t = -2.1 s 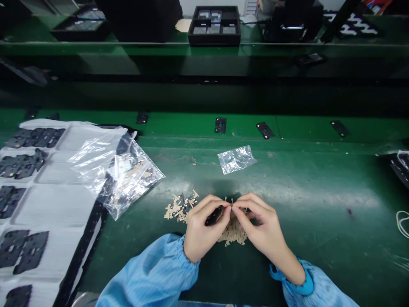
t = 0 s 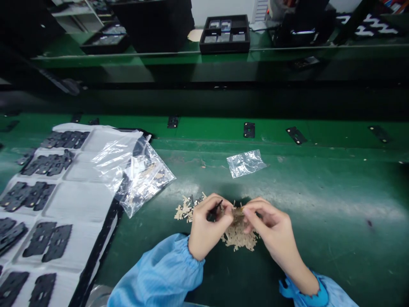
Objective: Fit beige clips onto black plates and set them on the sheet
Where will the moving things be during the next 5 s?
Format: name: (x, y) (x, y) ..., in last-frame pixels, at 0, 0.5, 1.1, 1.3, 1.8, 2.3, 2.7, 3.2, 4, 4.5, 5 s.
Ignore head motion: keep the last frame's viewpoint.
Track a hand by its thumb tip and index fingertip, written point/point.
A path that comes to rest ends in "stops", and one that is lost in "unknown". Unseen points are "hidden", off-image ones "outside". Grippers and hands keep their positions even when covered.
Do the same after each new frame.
black plastic plate: (214, 211) (223, 215) (224, 227) (225, 226) (219, 210) (209, 200) (222, 194) (222, 195) (223, 196) (228, 200) (231, 207)
small beige and black clip: (241, 209) (254, 200) (243, 208) (243, 209) (242, 208) (236, 208) (234, 203) (233, 204) (234, 206) (238, 208) (241, 213)
left hand: (227, 208)/(230, 213) (234, 211)/(238, 213) (237, 219)/(245, 211) (237, 220)/(246, 210) (237, 209)/(240, 211) (217, 196)/(217, 195) (227, 196)/(224, 190) (228, 198)/(226, 191) (229, 199)/(227, 191) (234, 203)/(232, 196) (236, 209)/(236, 199)
right hand: (246, 212)/(244, 213) (258, 202)/(256, 201) (247, 210)/(246, 212) (245, 212)/(244, 211) (247, 212)/(244, 208) (248, 211)/(242, 211) (249, 208)/(237, 207) (248, 208)/(235, 209) (250, 208)/(238, 205) (247, 208)/(238, 207) (242, 219)/(241, 218)

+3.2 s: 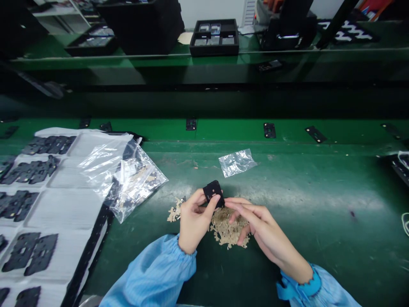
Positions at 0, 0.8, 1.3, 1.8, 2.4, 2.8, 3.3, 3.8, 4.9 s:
black plastic plate: (214, 194) (215, 195) (219, 199) (222, 205) (214, 204) (217, 206) (219, 208) (221, 212) (222, 216)
small beige and black clip: (224, 203) (225, 204) (229, 206) (232, 211) (231, 200) (232, 201) (233, 202) (232, 201) hidden
left hand: (219, 197)/(217, 191) (221, 198)/(218, 191) (225, 201)/(223, 195) (227, 207)/(228, 198) (215, 198)/(210, 200) (218, 201)/(213, 205) (221, 205)/(216, 211) (225, 212)/(216, 222) (226, 207)/(224, 214)
right hand: (238, 206)/(226, 207) (240, 205)/(229, 203) (238, 206)/(230, 205) (233, 216)/(232, 216) (234, 206)/(233, 204) (235, 206)/(234, 202) (235, 205)/(234, 204) (237, 204)/(235, 203) (230, 215)/(228, 217)

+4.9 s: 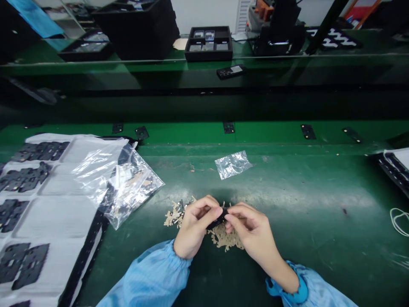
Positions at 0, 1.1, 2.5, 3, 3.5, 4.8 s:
black plastic plate: (219, 218) (222, 215) (211, 228) (210, 130) (268, 138) (268, 138)
black plastic plate: (308, 131) (308, 131) (308, 131) (308, 131) (252, 127) (163, 239)
left hand: (222, 208)/(220, 216) (220, 216)/(225, 217) (219, 206)/(215, 217) (183, 178)/(186, 184) (187, 178)/(189, 186) (217, 203)/(223, 202)
right hand: (226, 216)/(224, 219) (239, 221)/(226, 215) (228, 216)/(219, 220) (236, 137)/(234, 136) (258, 131)/(259, 130) (211, 190)/(206, 186)

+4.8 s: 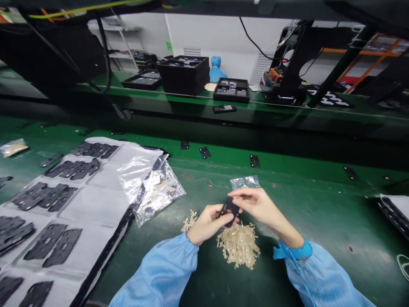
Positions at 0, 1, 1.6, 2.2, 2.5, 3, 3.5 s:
black plastic plate: (229, 211) (209, 211) (208, 210) (238, 220) (241, 220) (234, 218) (231, 219)
left hand: (235, 214)/(239, 215) (212, 213)/(211, 210) (210, 205)/(209, 208) (242, 216)/(240, 221) (246, 220)/(246, 224) (239, 221)/(240, 227) (237, 223)/(238, 229)
right hand: (232, 201)/(227, 198) (254, 213)/(247, 212) (251, 215)/(245, 216) (247, 220)/(244, 215) (251, 219)/(246, 215) (249, 222)/(243, 224) (246, 224)/(241, 227)

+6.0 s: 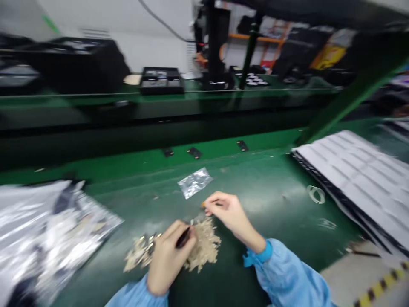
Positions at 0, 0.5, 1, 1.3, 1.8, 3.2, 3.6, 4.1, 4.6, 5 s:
black plastic plate: (183, 237) (174, 241) (166, 231) (167, 230) (166, 214) (168, 215) (167, 216) stops
small beige and black clip: (203, 206) (187, 222) (188, 220) (189, 221) (181, 217) (176, 222) (176, 223) (177, 223) stops
left hand: (194, 235)/(193, 239) (186, 229)/(191, 224) (184, 220)/(188, 219) (186, 222)/(190, 223) (171, 215)/(169, 208) (172, 217)/(170, 208) stops
right hand: (204, 206)/(206, 207) (189, 222)/(189, 226) (190, 217)/(190, 218) (189, 220)/(192, 221) (193, 215)/(186, 218) (188, 220)/(178, 225) (189, 219)/(179, 220) (191, 214)/(181, 219) stops

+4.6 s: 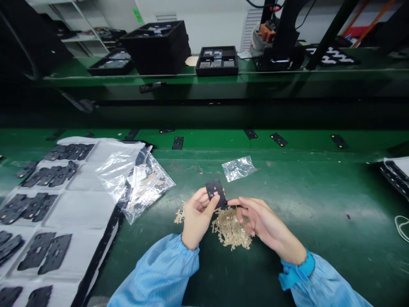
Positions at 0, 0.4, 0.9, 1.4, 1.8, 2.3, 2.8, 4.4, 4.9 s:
black plastic plate: (217, 194) (217, 196) (220, 197) (224, 202) (216, 203) (221, 207) (226, 219) (224, 207) hidden
black plastic plate: hidden hidden hidden hidden hidden hidden hidden (253, 127) (42, 272)
small beige and black clip: (227, 203) (226, 204) (230, 204) (233, 209) (232, 198) (236, 198) (231, 204) hidden hidden
left hand: (220, 196)/(218, 186) (221, 197)/(219, 188) (224, 199)/(223, 190) (228, 205)/(227, 195) (218, 199)/(213, 201) (224, 204)/(220, 206) (229, 207)/(236, 202) (226, 200)/(231, 192) unknown
right hand: (240, 198)/(229, 201) (238, 199)/(228, 202) (234, 204)/(231, 207) (232, 211)/(234, 216) (239, 202)/(236, 203) (238, 202)/(235, 198) (231, 211)/(230, 210) (237, 126)/(245, 130) (53, 264)/(43, 264)

